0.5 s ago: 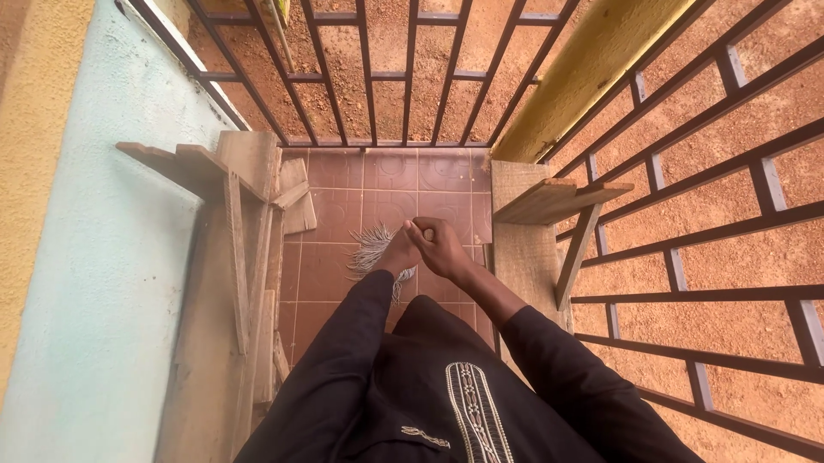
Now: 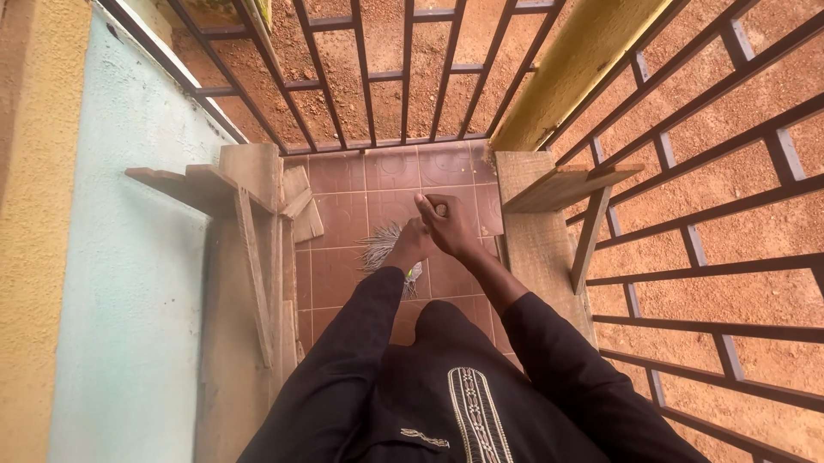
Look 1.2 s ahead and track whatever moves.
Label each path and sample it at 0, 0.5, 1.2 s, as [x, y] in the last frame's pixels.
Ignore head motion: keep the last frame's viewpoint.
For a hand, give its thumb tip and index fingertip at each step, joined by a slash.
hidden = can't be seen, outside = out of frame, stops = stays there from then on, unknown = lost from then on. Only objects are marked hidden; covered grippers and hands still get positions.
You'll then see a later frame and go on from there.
right hand: [417, 197]/[430, 224] [393, 206]/[405, 222] [406, 172]/[416, 199]

